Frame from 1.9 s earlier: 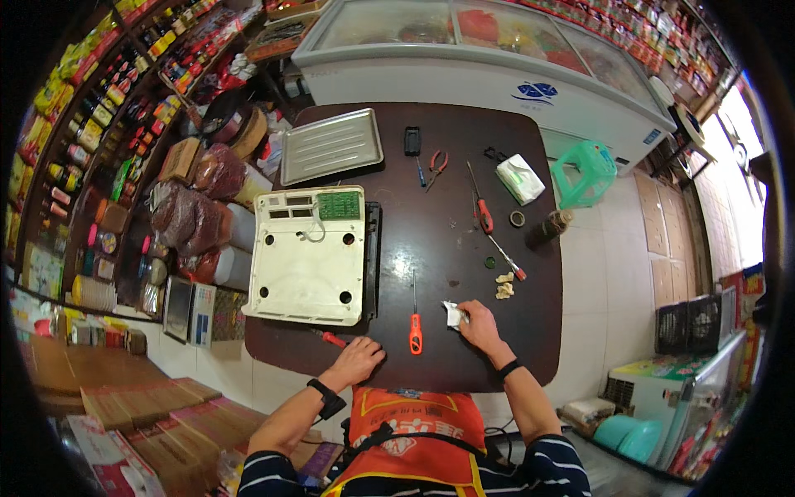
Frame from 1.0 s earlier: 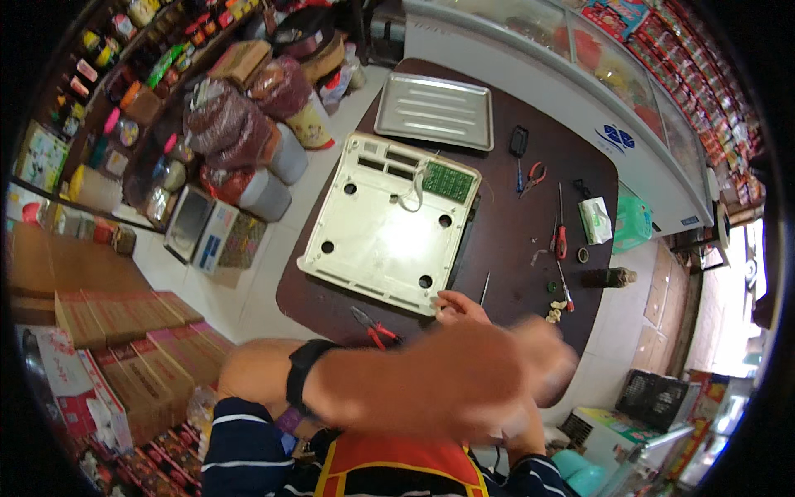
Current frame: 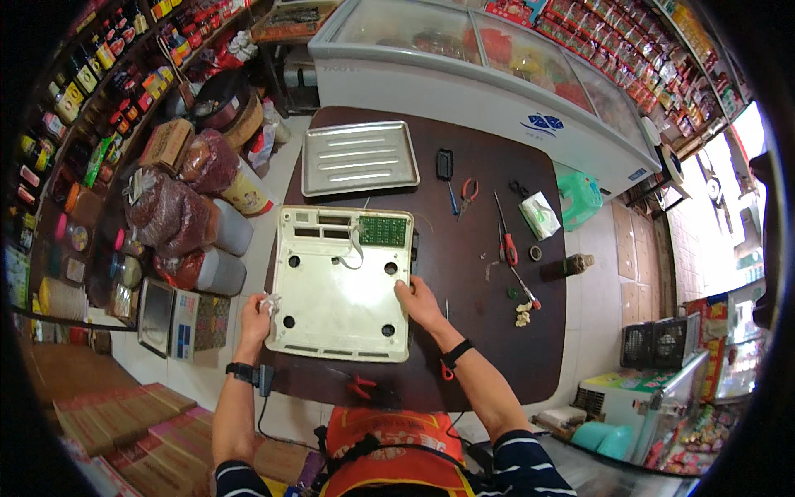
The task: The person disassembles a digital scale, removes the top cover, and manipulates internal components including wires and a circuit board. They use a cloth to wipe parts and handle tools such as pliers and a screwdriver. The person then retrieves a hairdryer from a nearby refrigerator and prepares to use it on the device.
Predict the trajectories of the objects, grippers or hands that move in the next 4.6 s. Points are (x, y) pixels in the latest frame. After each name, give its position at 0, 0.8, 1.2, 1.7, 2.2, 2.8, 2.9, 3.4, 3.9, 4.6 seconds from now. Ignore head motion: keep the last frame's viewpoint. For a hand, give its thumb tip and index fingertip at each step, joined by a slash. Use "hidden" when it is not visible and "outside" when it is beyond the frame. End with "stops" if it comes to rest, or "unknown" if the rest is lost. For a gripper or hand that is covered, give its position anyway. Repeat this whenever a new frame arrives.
cream plastic scale top cover: (342, 283) (420, 362) (439, 369) (438, 367) (435, 368) (434, 368) (434, 367) (439, 369) (453, 364) (450, 380)
crumpled white tissue: (268, 304) (429, 300) (444, 296) (410, 290) (403, 289) (383, 288) (374, 293) (333, 317) (378, 312) (383, 328)
left hand: (266, 303)/(265, 297) (412, 294)/(433, 284) (433, 293)/(444, 290) (409, 277)/(414, 271) (391, 309)/(400, 302) (384, 301)/(386, 295) (392, 302)/(396, 296) (342, 286)/(341, 283) (387, 296)/(390, 288) (389, 304)/(393, 295)
right hand: (398, 283)/(407, 279) (481, 351)/(478, 338) (491, 362)/(492, 344) (501, 365)/(502, 349) (499, 367)/(499, 353) (498, 369)/(498, 354) (498, 370)/(498, 355) (503, 373)/(501, 359) (516, 370)/(512, 359) (509, 382)/(505, 368)

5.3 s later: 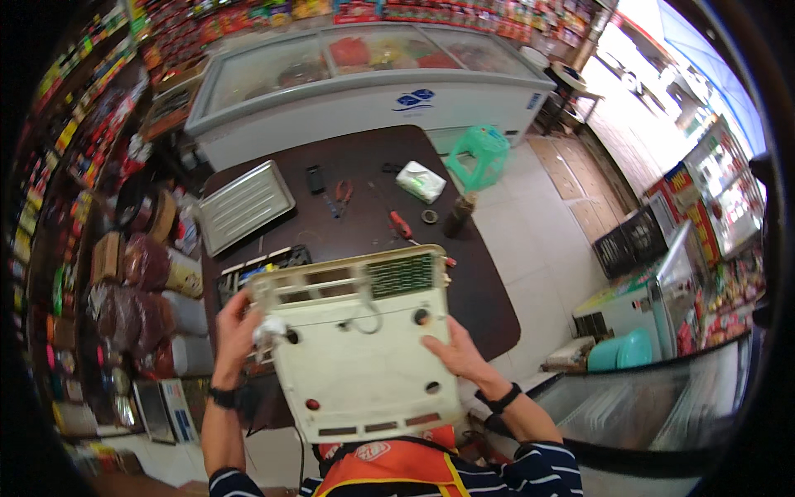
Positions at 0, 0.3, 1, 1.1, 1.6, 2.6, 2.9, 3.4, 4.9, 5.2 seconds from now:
cream plastic scale top cover: (360, 345) (268, 361) (279, 330) (289, 304) (305, 281) (326, 267) (330, 259) (374, 237) (356, 228) (347, 223)
crumpled white tissue: (268, 332) (250, 334) (201, 338) (193, 338) (219, 296) (239, 278) (238, 279) (294, 259) (330, 318) (338, 330)
left hand: (258, 311)/(258, 293) (165, 338)/(164, 327) (166, 327)/(162, 315) (174, 303)/(171, 295) (202, 273)/(200, 265) (219, 263)/(216, 259) (223, 258)/(220, 250) (278, 244)/(275, 232) (342, 347)/(336, 334) (333, 336)/(335, 327)
right hand: (423, 337)/(423, 317) (334, 373)/(325, 346) (375, 334)/(375, 311) (391, 321)/(395, 300) (403, 329)/(399, 307) (365, 323)/(365, 319) (372, 327)/(371, 318) (399, 258)/(391, 266) (382, 308)/(386, 286) (382, 308)/(384, 287)

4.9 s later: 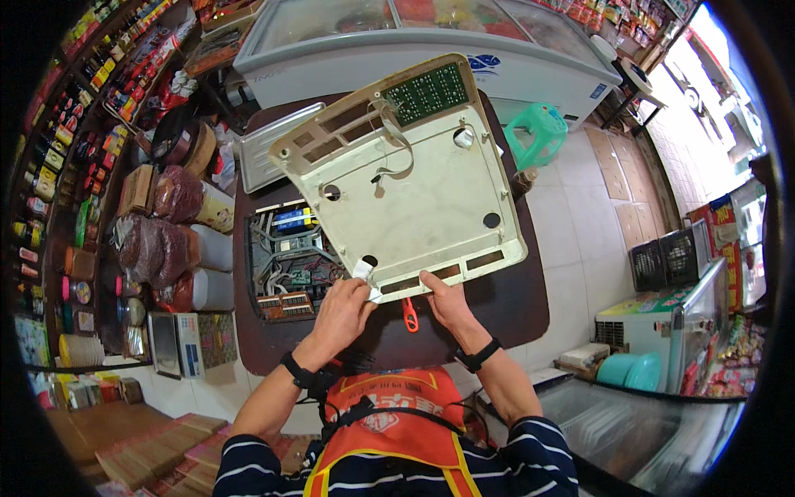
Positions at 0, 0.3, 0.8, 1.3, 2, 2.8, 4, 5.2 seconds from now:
cream plastic scale top cover: (407, 184) (399, 176) (409, 165) (416, 178) (405, 185) (395, 213) (390, 268) (394, 266)
crumpled white tissue: (365, 275) (371, 288) (367, 272) (379, 298) (480, 260) (432, 175) (382, 177) (283, 236)
left hand: (372, 307)/(368, 293) (364, 294)/(367, 285) (360, 284)/(363, 274) (369, 299)/(377, 293) (467, 268)/(471, 263) (426, 192)/(428, 181) (366, 191)/(375, 185) (302, 245)/(305, 246)
right hand: (421, 273)/(429, 250) (421, 273)/(427, 251) (424, 266)/(431, 240) (425, 271)/(429, 253) (413, 287)/(413, 270) (414, 302)/(417, 279) (431, 346)/(422, 314) (456, 327)/(450, 297)

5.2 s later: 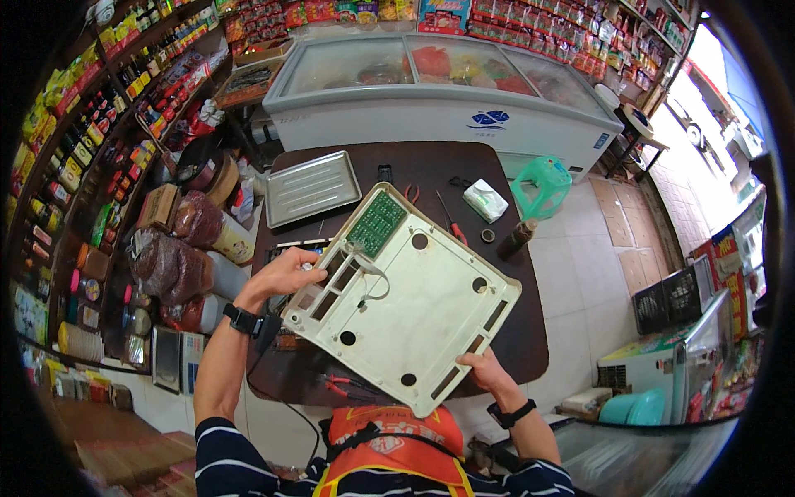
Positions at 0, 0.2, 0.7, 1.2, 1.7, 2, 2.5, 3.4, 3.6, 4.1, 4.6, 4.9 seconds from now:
cream plastic scale top cover: (404, 302) (422, 284) (436, 272) (439, 237) (415, 222) (387, 182) (404, 320) (416, 319) (419, 309) (425, 301) (402, 310) (408, 321)
crumpled white tissue: (307, 266) hidden hidden hidden hidden hidden hidden hidden (418, 352) (436, 338) (485, 292) (484, 337)
left hand: (323, 275)/(326, 277) (330, 276)/(329, 275) (353, 262)/(352, 257) (347, 245)/(348, 239) (326, 243)/(328, 236) (280, 243)/(288, 220) (362, 357)/(383, 346) (371, 337)/(380, 328) (398, 359)/(411, 353) (417, 341)/(427, 335) (463, 303)/(474, 294) (470, 341)/(476, 334)
right hand: (458, 361)/(453, 334) (470, 344)/(470, 318) (486, 324)/(485, 300) (495, 286)/(493, 276) (488, 264)/(501, 242) (478, 296)/(473, 291) (469, 330)/(460, 314) (476, 334)/(470, 322) (473, 327)/(469, 312) (480, 330)/(478, 311) (460, 348)/(462, 320) (458, 358)/(461, 333)

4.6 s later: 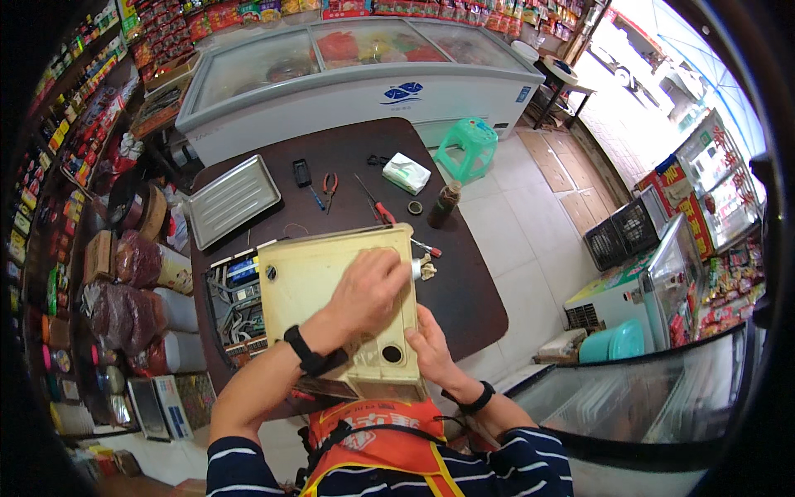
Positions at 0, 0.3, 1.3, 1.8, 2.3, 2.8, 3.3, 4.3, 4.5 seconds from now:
cream plastic scale top cover: (338, 304) (346, 314) (424, 309) (346, 287) (205, 184) (234, 203) stops
crumpled white tissue: (415, 268) (422, 315) (275, 343) (279, 369) (173, 263) (195, 258) (206, 321) (254, 392) (260, 394)
black scale base with electronics: (238, 304) (238, 304) (238, 304) (238, 304) (238, 304) (238, 304) (251, 293) (263, 305) (264, 307)
left hand: (394, 285)/(403, 273) (410, 321)/(415, 313) (269, 322)/(271, 336) (287, 343)/(284, 331) (174, 234)/(174, 228) (197, 235)/(201, 234) (202, 294)/(209, 300) (247, 377)/(235, 365) (252, 380)/(239, 370)
right hand: (406, 329)/(401, 301) (407, 340)/(404, 314) (496, 333)/(489, 316) (422, 277)/(410, 264) (350, 273)/(352, 260) (326, 324)/(331, 310) (317, 322)/(321, 316) (335, 336)/(337, 338) (338, 340)/(340, 340)

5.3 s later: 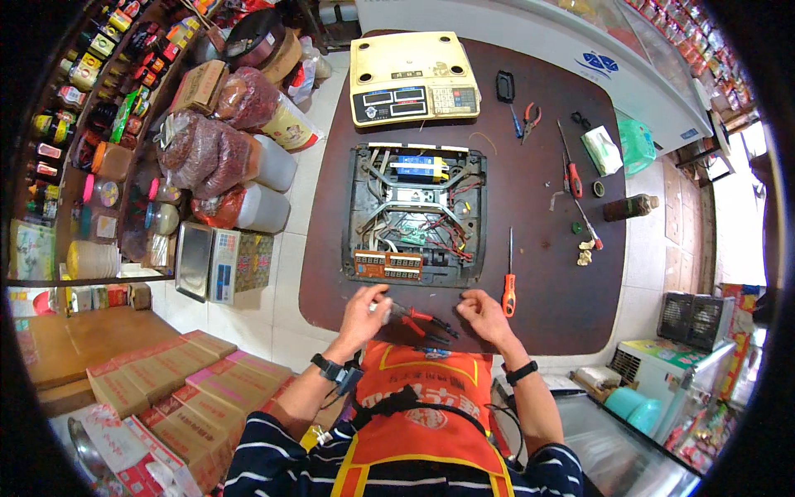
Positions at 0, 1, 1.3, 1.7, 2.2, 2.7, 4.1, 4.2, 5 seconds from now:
crumpled white tissue: (379, 309) (511, 256) stops
left hand: (389, 302)/(386, 287) (394, 321)/(396, 305) (404, 322)/(404, 304) (404, 308)/(400, 287) (406, 307)/(403, 289) (406, 312)/(405, 299) (388, 218)/(388, 206) (384, 201)/(384, 190) (347, 112)/(335, 116)
right hand: (459, 308)/(465, 299) (501, 296)/(514, 281) (487, 301)/(495, 290) (452, 306)/(458, 292) (450, 301)/(455, 292) (456, 294)/(458, 285) (453, 296)/(456, 287) stops

